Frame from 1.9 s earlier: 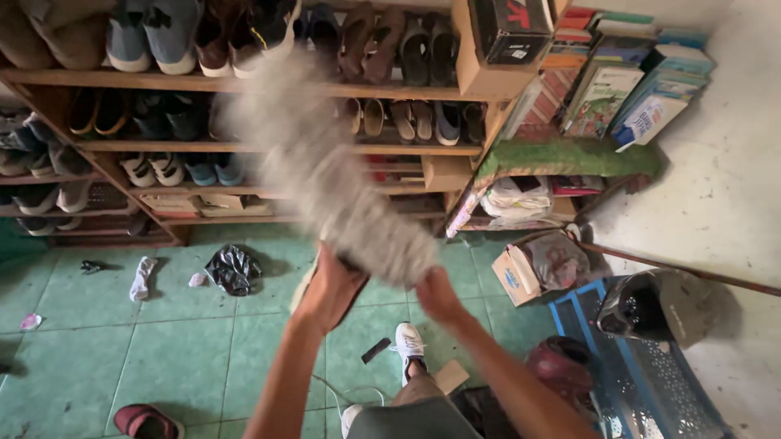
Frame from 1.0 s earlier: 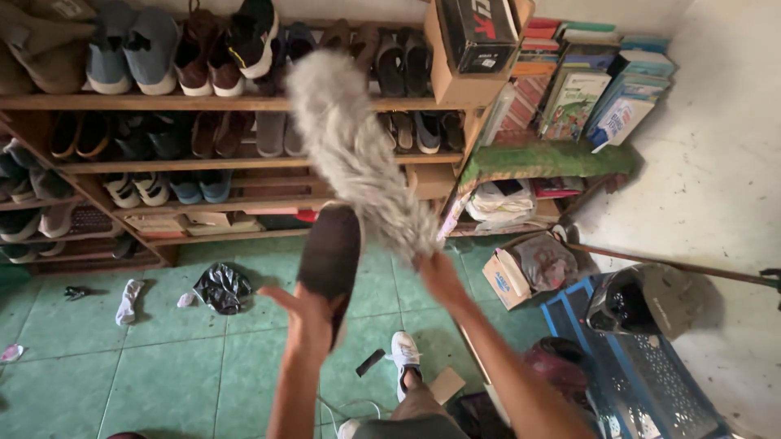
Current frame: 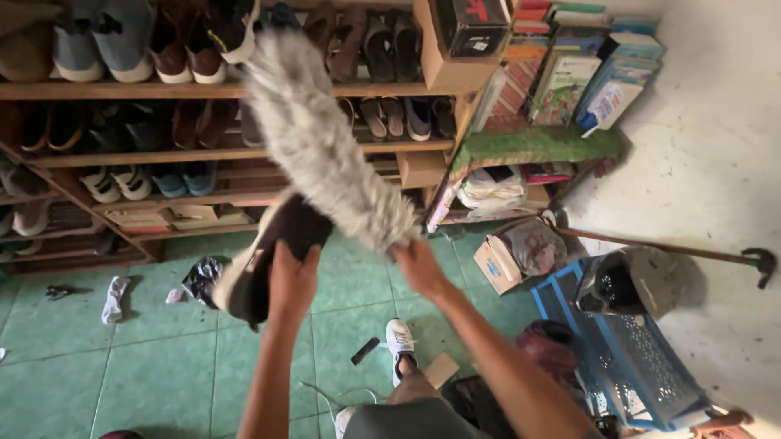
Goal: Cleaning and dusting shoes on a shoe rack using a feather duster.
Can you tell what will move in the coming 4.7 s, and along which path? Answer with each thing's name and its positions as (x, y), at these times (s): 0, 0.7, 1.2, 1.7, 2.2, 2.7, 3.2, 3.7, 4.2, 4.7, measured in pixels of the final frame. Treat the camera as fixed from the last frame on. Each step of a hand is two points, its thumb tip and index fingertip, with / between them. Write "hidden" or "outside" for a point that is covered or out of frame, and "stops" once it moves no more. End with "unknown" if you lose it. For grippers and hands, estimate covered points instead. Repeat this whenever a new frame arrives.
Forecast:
grey feather duster: (330, 159) (299, 173) (281, 222) (331, 179) (326, 169) (263, 216) (332, 197) (296, 177) (366, 129) (337, 116)
black slip-on shoe with white sole: (271, 256) (226, 217) (165, 254) (206, 259) (220, 257) (227, 314) (241, 300) (256, 311) (208, 217) (283, 205)
left hand: (316, 247)/(299, 241) (200, 260)/(230, 204) (190, 246)/(204, 211) (202, 249)/(210, 222) (202, 256)/(219, 215) (209, 252)/(227, 234) (226, 271)/(236, 250) (257, 282)/(280, 281) (219, 208)/(205, 196) (299, 246)/(308, 235)
right hand: (399, 248)/(393, 245) (383, 275)/(375, 279) (370, 299)/(360, 298) (385, 269)/(379, 270) (394, 262)/(387, 263) (403, 273)/(393, 273) (405, 255)/(406, 260) (403, 268)/(388, 261) (402, 243)/(398, 246) (412, 234)/(407, 233)

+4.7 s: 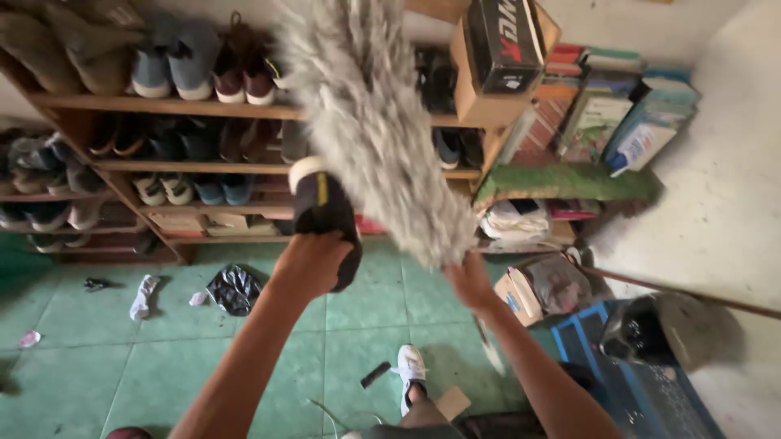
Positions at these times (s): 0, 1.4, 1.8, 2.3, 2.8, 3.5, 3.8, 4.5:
grey feather duster: (381, 140) (391, 5) outside outside (325, 4) stops
black slip-on shoe with white sole: (325, 219) (311, 97) (360, 27) (346, 61) (338, 38) (359, 40) (348, 31) outside
black slip-on shoe with white sole: (279, 59) (279, 59) (279, 59) (279, 59) (284, 46) outside (272, 11) (298, 28)
left hand: (336, 259)/(345, 249) (305, 141)/(306, 146) (368, 21)/(362, 17) (338, 45)/(346, 49) (296, 64)/(285, 53) outside (282, 27)/(273, 25) (312, 55)/(299, 38)
right hand: (444, 256)/(438, 254) (447, 108)/(455, 119) outside (400, 9)/outside (328, 70)/(339, 53) (384, 52)/(386, 43) (354, 61)/(361, 49) (323, 30)/(331, 10)

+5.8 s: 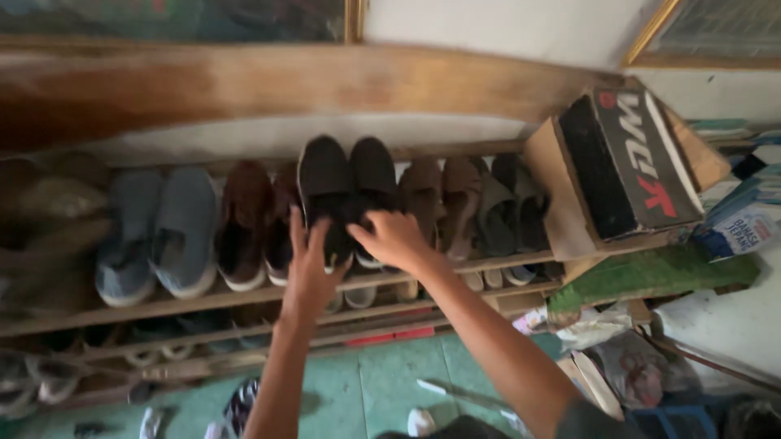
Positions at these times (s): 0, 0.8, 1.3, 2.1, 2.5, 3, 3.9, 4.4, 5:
black slip-on shoe with white sole: (325, 198) (273, 336) outside (312, 364) (311, 336) (307, 338) (306, 328) (294, 339) (294, 339)
black slip-on shoe with white sole: (373, 195) (333, 304) (319, 397) (337, 351) (334, 337) (334, 339) (332, 334) (323, 336) (323, 336)
left hand: (347, 261)/(326, 219) (189, 437)/(202, 414) outside/(286, 424) (331, 371)/(308, 358) (318, 342)/(300, 330) (317, 339)/(299, 331) (311, 338)/(288, 323) (311, 355)/(303, 352) (395, 381)/(398, 367)
right hand: (346, 230)/(361, 226) (354, 323)/(348, 306) (332, 411)/(335, 400) (337, 363)/(343, 339) (333, 341)/(341, 322) (330, 342)/(341, 324) (331, 344)/(336, 319) (340, 354)/(350, 325) (451, 417)/(458, 402)

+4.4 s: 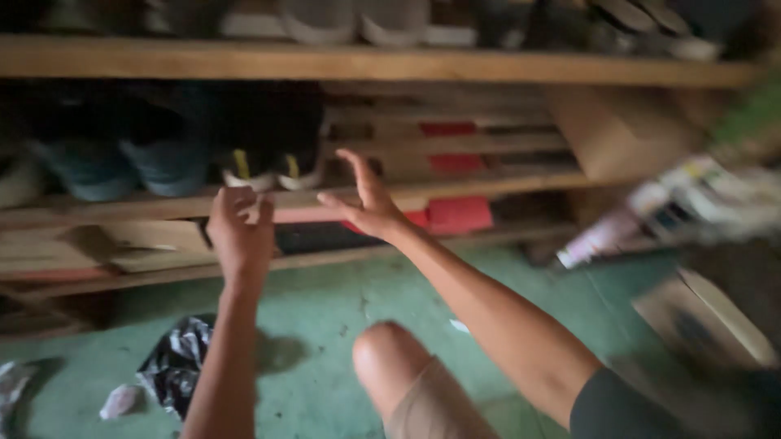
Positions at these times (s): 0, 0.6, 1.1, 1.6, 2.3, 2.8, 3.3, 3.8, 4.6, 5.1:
grey feather duster: (460, 326) (460, 326) (636, 383) (653, 364) hidden hidden hidden outside stops
left hand: (267, 198)/(250, 191) (421, 281)/(426, 259) (487, 346)/(486, 330) (471, 380)/(465, 378) unknown
right hand: (323, 201)/(343, 149) (544, 316)/(548, 298) (588, 367)/(599, 337) (594, 361)/(599, 346) unknown

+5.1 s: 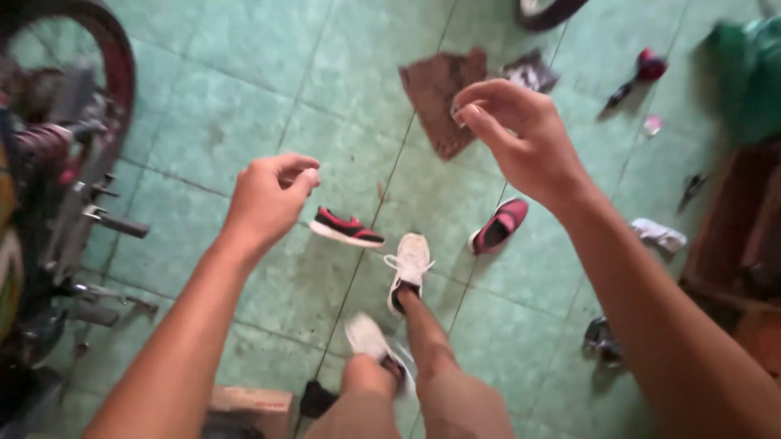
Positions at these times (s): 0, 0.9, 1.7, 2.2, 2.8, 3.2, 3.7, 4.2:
red and black slip-on sneaker: (498, 227) (498, 227) (392, 140) (406, 122) (613, 394) outside outside outside
red and black slip-on sneaker: (347, 228) (312, 168) (368, 152) (375, 138) (553, 149) outside outside outside
left hand: (312, 169)/(315, 162) (325, 162)/(313, 143) (384, 170)/(374, 159) (382, 169)/(379, 151) (498, 233)/(541, 183) outside outside outside
right hand: (468, 113)/(461, 105) (428, 179)/(449, 169) (373, 189)/(379, 180) (370, 192)/(376, 181) (514, 307)/(549, 299) outside outside outside

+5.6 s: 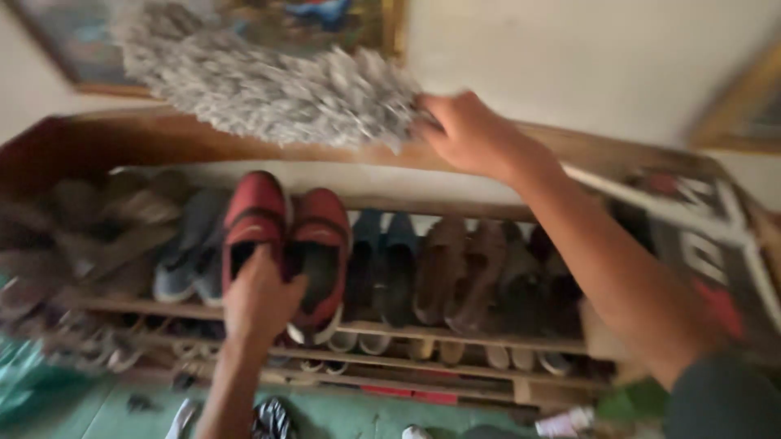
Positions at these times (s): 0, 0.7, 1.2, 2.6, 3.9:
grey feather duster: (281, 95) (502, 166) (455, 159) outside outside
red and black slip-on sneaker: (317, 262) (418, 253) stops
red and black slip-on sneaker: (255, 238) (374, 208) (357, 244) outside outside
left hand: (300, 278)/(269, 257) (376, 187)/(380, 189) (413, 259)/(387, 236) outside outside
right hand: (411, 128)/(417, 123) (579, 248)/(581, 233) (534, 250)/(530, 252) outside outside

